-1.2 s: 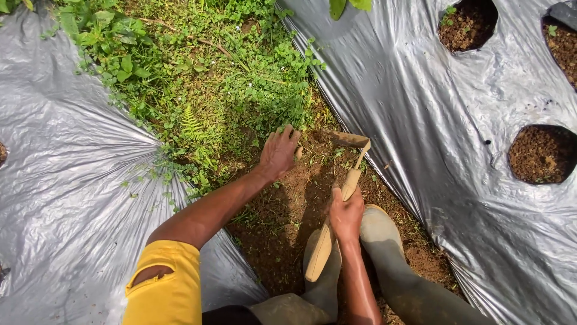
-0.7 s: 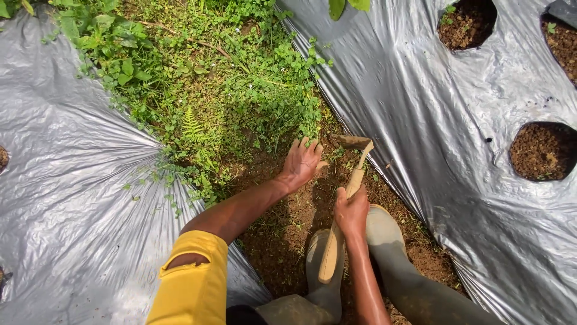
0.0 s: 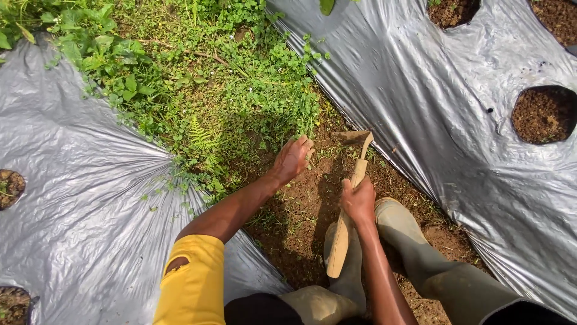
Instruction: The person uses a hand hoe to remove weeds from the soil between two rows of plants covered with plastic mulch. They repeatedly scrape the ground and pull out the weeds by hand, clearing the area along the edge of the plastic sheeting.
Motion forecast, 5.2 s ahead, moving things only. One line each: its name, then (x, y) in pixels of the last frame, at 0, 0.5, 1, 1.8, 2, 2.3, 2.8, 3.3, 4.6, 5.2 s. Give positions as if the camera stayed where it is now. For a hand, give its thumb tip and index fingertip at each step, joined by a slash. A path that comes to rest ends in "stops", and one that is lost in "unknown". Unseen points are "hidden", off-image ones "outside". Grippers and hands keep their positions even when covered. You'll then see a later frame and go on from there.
hand hoe with wooden handle: (357, 177) (380, 183) (366, 191) (422, 171) (416, 179) (399, 188) (380, 193) (385, 190) (385, 184) (390, 182)
left hand: (306, 163)/(308, 146) (311, 152)/(307, 142) (324, 156)/(327, 143) (351, 156)/(349, 143) (342, 154)/(346, 143) (340, 157)/(347, 151) (333, 165)/(330, 163) (323, 175)/(319, 171) (315, 161)/(318, 146) (330, 158)/(327, 148)
right hand: (350, 179)/(362, 176) (367, 187)/(369, 184) (358, 196)/(367, 189) (402, 173)/(409, 171) (397, 179)/(403, 172) (385, 187)/(398, 178) (368, 193)/(377, 190) (371, 195)/(379, 192) (372, 188)/(381, 180) (379, 185)/(390, 176)

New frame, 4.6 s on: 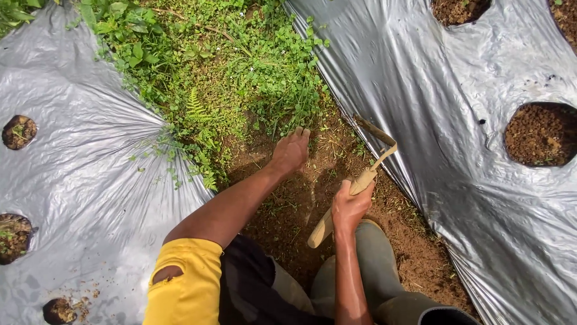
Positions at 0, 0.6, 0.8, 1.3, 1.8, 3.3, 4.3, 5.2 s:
hand hoe with wooden handle: (360, 184) (366, 183) (356, 180) (364, 179) (381, 189) (336, 186) (347, 189) (354, 199)
left hand: (299, 150)/(306, 136) (315, 150)/(315, 140) (320, 152)/(315, 139) (321, 148)/(318, 140) (345, 149)/(344, 141) (311, 146)/(317, 137) (307, 153)/(310, 150) (304, 170)/(303, 170)
right hand: (346, 186)/(357, 179) (354, 184)/(368, 177) (342, 187)/(353, 180) (351, 184)/(366, 178) (369, 186)/(376, 180) (328, 185)/(349, 189) (334, 183)/(346, 179) (344, 191)/(345, 193)

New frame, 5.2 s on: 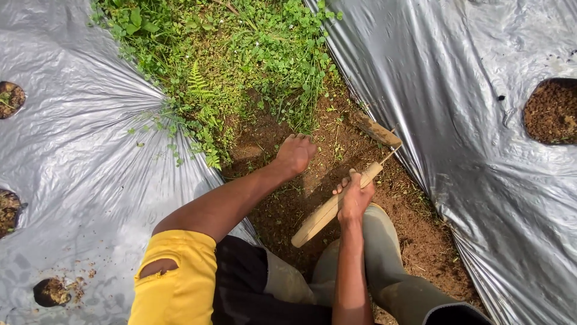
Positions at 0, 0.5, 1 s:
hand hoe with wooden handle: (362, 180) (375, 188) (360, 182)
left hand: (309, 152)/(307, 152) (336, 156)/(338, 156) (275, 157)/(273, 157)
right hand: (352, 171)/(353, 174) (361, 185)/(359, 186) (348, 176)/(343, 177)

